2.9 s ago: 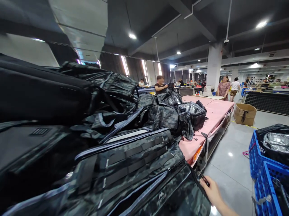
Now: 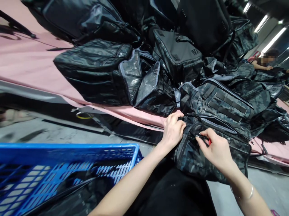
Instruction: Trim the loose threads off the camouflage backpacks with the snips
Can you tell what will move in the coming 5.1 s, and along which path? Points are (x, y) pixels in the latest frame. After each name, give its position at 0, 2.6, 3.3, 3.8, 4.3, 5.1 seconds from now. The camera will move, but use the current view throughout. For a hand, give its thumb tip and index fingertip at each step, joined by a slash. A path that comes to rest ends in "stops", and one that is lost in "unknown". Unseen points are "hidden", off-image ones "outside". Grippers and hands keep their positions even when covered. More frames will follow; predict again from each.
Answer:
camouflage backpack: (216, 126) (211, 123) (215, 121) (217, 123) (203, 132) (209, 130)
red-handled thread snips: (205, 139) (250, 152) (243, 156) (244, 158) (246, 158) (247, 160)
left hand: (184, 125)/(185, 126) (227, 131)/(228, 124) (228, 132)/(229, 131) (230, 129)/(225, 129) unknown
right hand: (199, 137)/(201, 136) (244, 148)/(243, 147) (239, 154)/(235, 154) (241, 154)/(235, 155) (242, 154)/(237, 154) (244, 155)/(238, 154)

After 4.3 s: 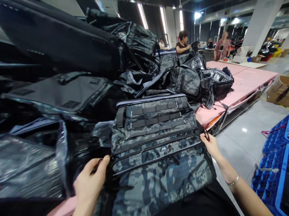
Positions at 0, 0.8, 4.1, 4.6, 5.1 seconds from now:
camouflage backpack: (158, 153) (157, 150) (143, 140) (146, 148) (137, 153)
red-handled thread snips: (207, 136) (208, 137) (201, 168) (199, 177) (201, 178)
right hand: (201, 136)/(200, 138) (203, 136)/(201, 137) (192, 171)/(192, 168) (185, 191)/(190, 187) (185, 200)/(189, 195)

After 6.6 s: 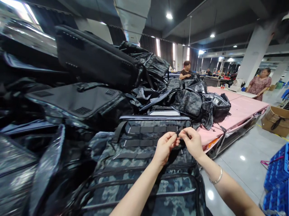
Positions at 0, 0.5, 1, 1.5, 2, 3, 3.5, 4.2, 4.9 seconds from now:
camouflage backpack: (144, 168) (148, 171) (148, 171) (150, 162) (150, 168) (165, 137) (164, 138) (154, 164) (153, 165)
red-handled thread snips: (187, 135) (192, 136) (190, 136) (186, 136) (191, 152) (188, 132) (188, 133) (198, 135) (198, 135)
left hand: (178, 135)/(177, 137) (177, 134)/(176, 136) (177, 134)/(174, 137) (179, 136)/(177, 138) (179, 134)/(175, 137) (186, 135)/(181, 133) (184, 135)/(181, 136) (181, 136)/(181, 136) (181, 135)/(180, 136)
right hand: (181, 133)/(181, 135) (189, 137)/(188, 134) (187, 137)/(186, 135) (181, 134)/(182, 140) (188, 153)/(184, 152) (184, 131)/(183, 135) (185, 132)/(184, 133) (191, 136)/(190, 135) (191, 135)/(190, 135)

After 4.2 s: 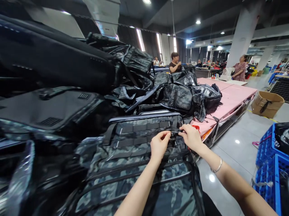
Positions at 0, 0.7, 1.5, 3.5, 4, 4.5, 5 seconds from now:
camouflage backpack: (142, 168) (141, 169) (142, 166) (135, 150) (103, 178) (83, 195) (95, 190)
red-handled thread snips: (187, 130) (188, 130) (188, 153) (220, 167) (174, 180) (162, 193) (172, 185)
left hand: (170, 134)/(170, 134) (170, 133)/(169, 134) (177, 134)/(178, 127) unknown
right hand: (180, 133)/(180, 131) (181, 131)/(180, 131) (182, 154)/(184, 154) (210, 171)/(205, 166) (165, 184)/(161, 172) outside/(157, 163) (156, 197)/(165, 156)

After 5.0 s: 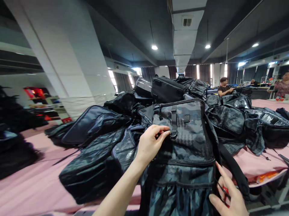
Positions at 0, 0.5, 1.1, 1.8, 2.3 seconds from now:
camouflage backpack: (181, 161) (182, 161) (181, 164) (190, 156) (187, 154)
red-handled thread snips: (224, 193) (227, 164) (187, 134) (209, 112) (233, 153)
left hand: (169, 131)/(169, 130) (170, 129)/(169, 132) (167, 133)/(166, 136) (158, 156)/(155, 145) (162, 158)/(161, 146)
right hand: (211, 192)/(218, 164) (222, 167)/(219, 150) (179, 139)/(182, 135) (203, 111)/(203, 111) (235, 145)/(228, 144)

